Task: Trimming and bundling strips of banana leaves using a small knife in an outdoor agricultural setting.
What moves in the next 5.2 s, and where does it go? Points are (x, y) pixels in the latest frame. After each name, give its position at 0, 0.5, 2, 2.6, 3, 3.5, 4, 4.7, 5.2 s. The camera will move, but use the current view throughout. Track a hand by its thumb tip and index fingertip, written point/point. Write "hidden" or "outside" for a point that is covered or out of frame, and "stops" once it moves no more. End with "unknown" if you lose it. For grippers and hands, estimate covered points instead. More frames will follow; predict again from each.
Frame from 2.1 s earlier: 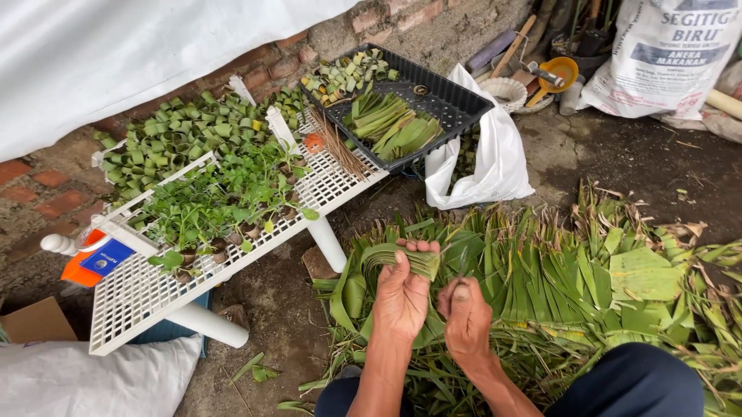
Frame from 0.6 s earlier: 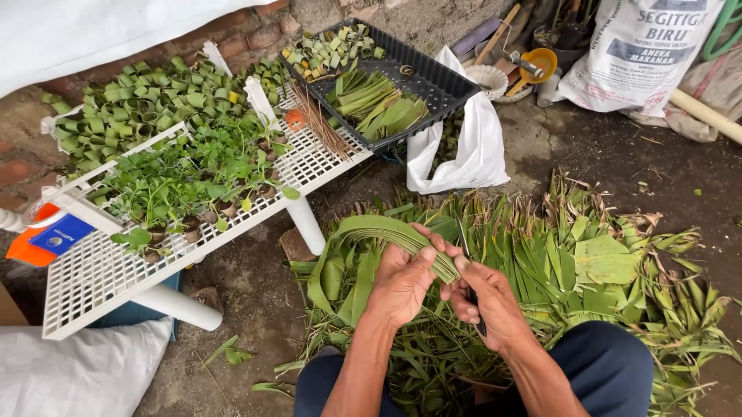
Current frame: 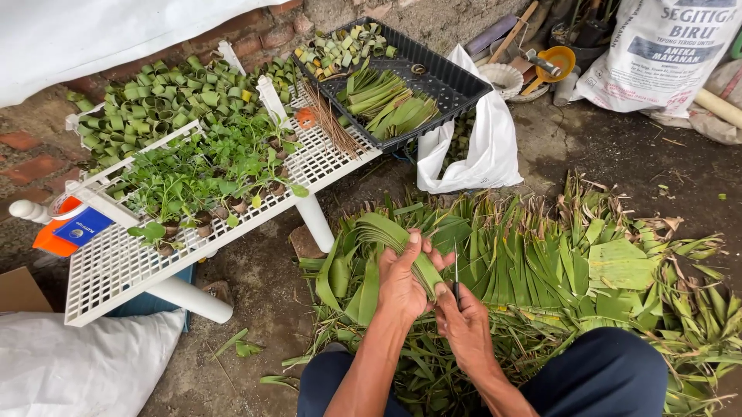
small black-handled knife: (457, 284) (460, 318) hidden (464, 272) (442, 279) (443, 236) (435, 282) (450, 299) (482, 308)
bundle of long banana leaf strips: (397, 241) (410, 243) (411, 251) (397, 224) (397, 220) (373, 217) (375, 225) (408, 253) (425, 257)
left hand: (419, 236)/(422, 246) (434, 247)/(432, 250) (416, 270)/(422, 280) (387, 202)/(392, 205) (388, 197)/(390, 202) (361, 197)/(362, 199) (356, 203)/(360, 208) (381, 228)/(390, 237) (403, 222)/(406, 239)
right hand: (440, 293)/(432, 296) (443, 317)/(436, 309) (492, 320)/(485, 336) (460, 274)/(458, 272) (432, 282)/(434, 275) (447, 235)/(439, 248) (432, 287)/(429, 280) (454, 304)/(452, 294) (487, 312)/(480, 309)

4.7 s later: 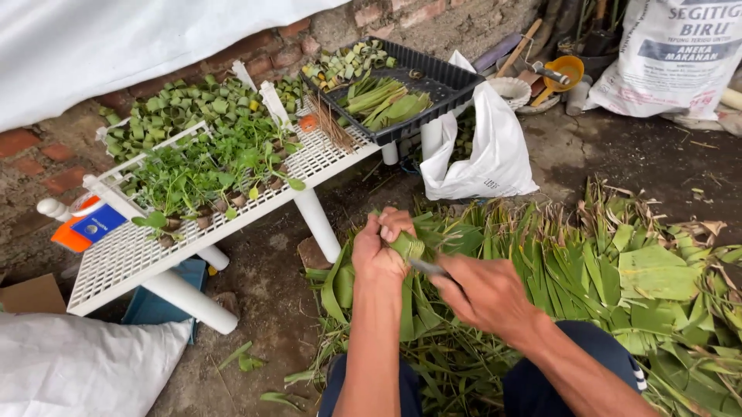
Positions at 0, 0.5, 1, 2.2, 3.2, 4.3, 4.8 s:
small black-handled knife: (434, 271) (471, 283) (459, 287) (494, 200) (438, 246) (441, 268) (477, 259)
bundle of long banana leaf strips: (400, 240) (418, 244) (431, 249) (467, 205) (391, 227) (401, 230) (412, 216)
left hand: (373, 215)/(379, 220) (395, 209)/(396, 223) (408, 206)/(407, 222) (457, 250)/(457, 247) (376, 202)/(389, 197) (386, 202)/(395, 201) (414, 219)/(428, 227)
right hand: (438, 274)/(437, 267) (475, 285)/(470, 285) (453, 291)/(461, 287) (458, 216)/(479, 206) (453, 257)/(441, 259) (435, 268)/(441, 271) (474, 236)/(450, 247)

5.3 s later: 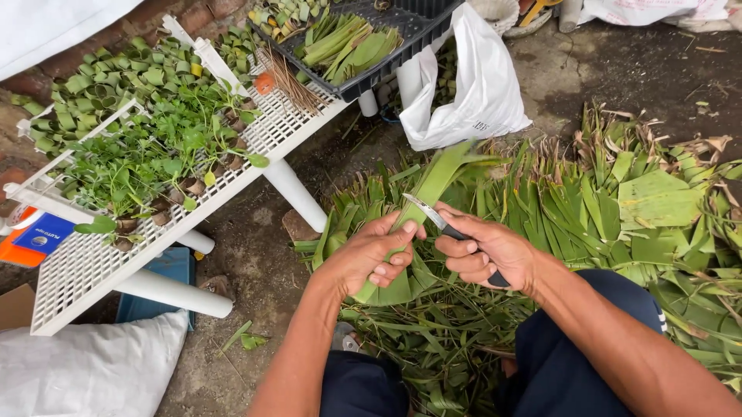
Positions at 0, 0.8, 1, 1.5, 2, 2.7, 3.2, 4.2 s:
small black-handled knife: (450, 232) (480, 185) (490, 193) (484, 206) (490, 204) (483, 203) (480, 207) (479, 209)
bundle of long banana leaf strips: (424, 199) (449, 151) (461, 163) (458, 172) (462, 171) (446, 180) (446, 181) (442, 184)
left hand: (417, 225)/(411, 217) (447, 191)/(449, 175) (455, 198)/(442, 185) (448, 203)/(459, 209) (454, 201)/(467, 209) (446, 197)/(452, 216) (444, 199)/(446, 215) (439, 201)/(441, 220)
right hand: (450, 222)/(423, 209) (477, 174)/(448, 155) (488, 184)/(461, 164) (482, 196)/(454, 177) (490, 196)/(464, 175) (480, 193)/(455, 173) (475, 196)/(453, 175) (473, 199)/(451, 178)

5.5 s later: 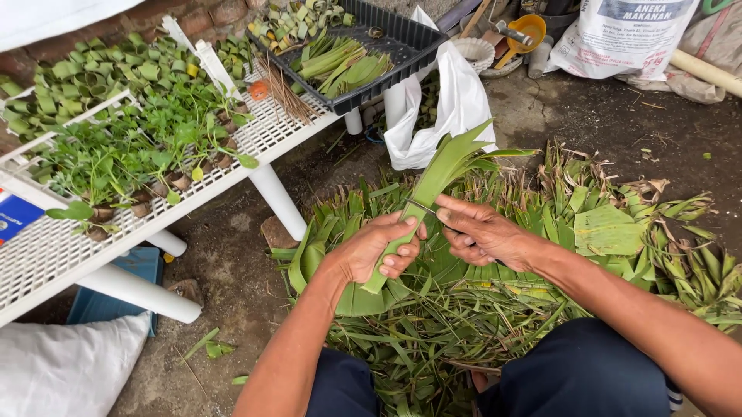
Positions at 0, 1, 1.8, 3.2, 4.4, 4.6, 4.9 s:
small black-handled knife: (441, 215) (439, 225) (436, 221) (436, 213) (433, 215) (428, 218) (435, 233)
bundle of long banana leaf strips: (427, 195) (426, 194) (417, 194) (443, 172) (398, 287) (402, 289) (391, 297)
left hand: (417, 222)/(427, 220) (417, 226)/(419, 238) (412, 216)/(417, 229) (390, 190)/(416, 226) (411, 235)/(396, 224) (412, 240)/(404, 229) (408, 254)/(404, 248)
right hand: (445, 217)/(426, 193) (443, 224)/(423, 201) (437, 217)/(418, 195) (442, 217)/(419, 197) (438, 230)/(403, 200) (429, 228)/(403, 192) (443, 248)/(434, 240)

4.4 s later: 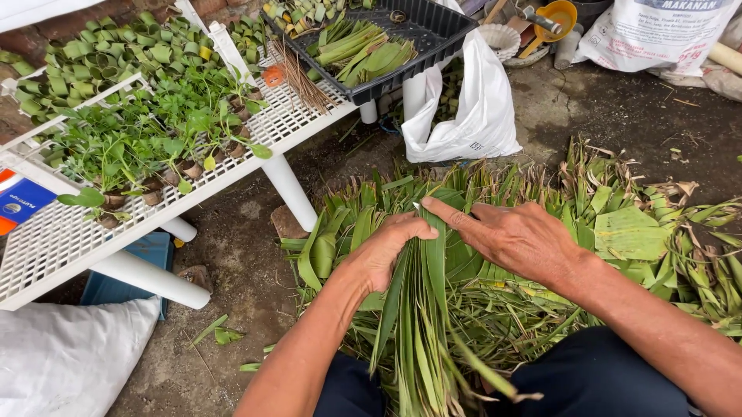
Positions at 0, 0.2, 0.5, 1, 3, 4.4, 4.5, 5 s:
small black-handled knife: (461, 217) (456, 221) (461, 236) (466, 254) (578, 209) (587, 211) (587, 209) (569, 207)
bundle of long banana leaf strips: (420, 290) (424, 292) (412, 300) (403, 321) (381, 376) (558, 239) (557, 237) (543, 201)
short stack of banana leaf strips: hidden hidden hidden hidden hidden (424, 224) (423, 221) (367, 82)
left hand: (437, 238)/(417, 222) (437, 242)/(427, 229) (432, 256)/(427, 249) (444, 283)/(441, 278) (410, 365)/(415, 355) (428, 194)/(431, 202) (425, 191)/(429, 200) (382, 78)/(382, 95)
right hand: (466, 233)/(429, 200) (456, 230)/(430, 192) (470, 251)/(460, 243) (484, 266)/(475, 266) (591, 205)/(579, 215) (547, 219)/(544, 226) (547, 218)/(542, 227) (536, 206)/(523, 216)

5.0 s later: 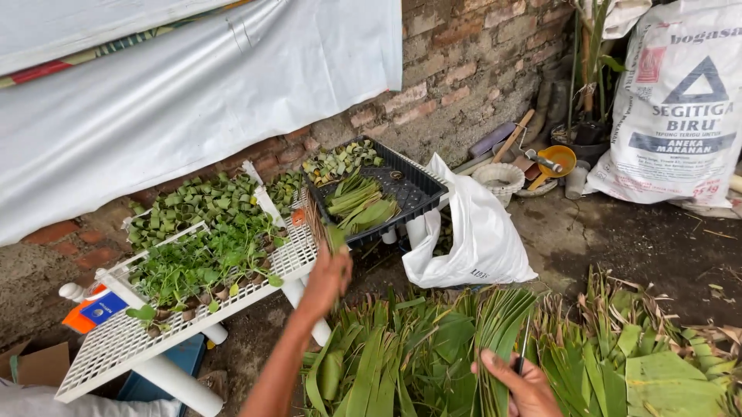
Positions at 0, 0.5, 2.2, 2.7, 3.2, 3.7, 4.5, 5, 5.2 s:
small black-handled knife: (522, 357) (525, 356) (445, 352) (440, 366) (434, 371) (416, 372) (449, 372) (426, 384) (421, 400)
bundle of long banana leaf strips: (497, 347) (504, 338) (426, 370) (421, 388) (417, 390) (395, 392) (374, 382) (392, 373) (387, 373)
short stack of banana leaf strips: (335, 246) (361, 205) (363, 219) stops
left hand: (347, 242)/(352, 251) (374, 216)/(363, 206) unknown
right hand: (489, 353)/(481, 361) (491, 349)/(507, 368) (416, 350)/(426, 362) (404, 361)/(428, 378) (405, 371)/(421, 378) (389, 386)/(414, 395) (411, 383)/(413, 371) (426, 384)/(411, 389) (422, 410)/outside

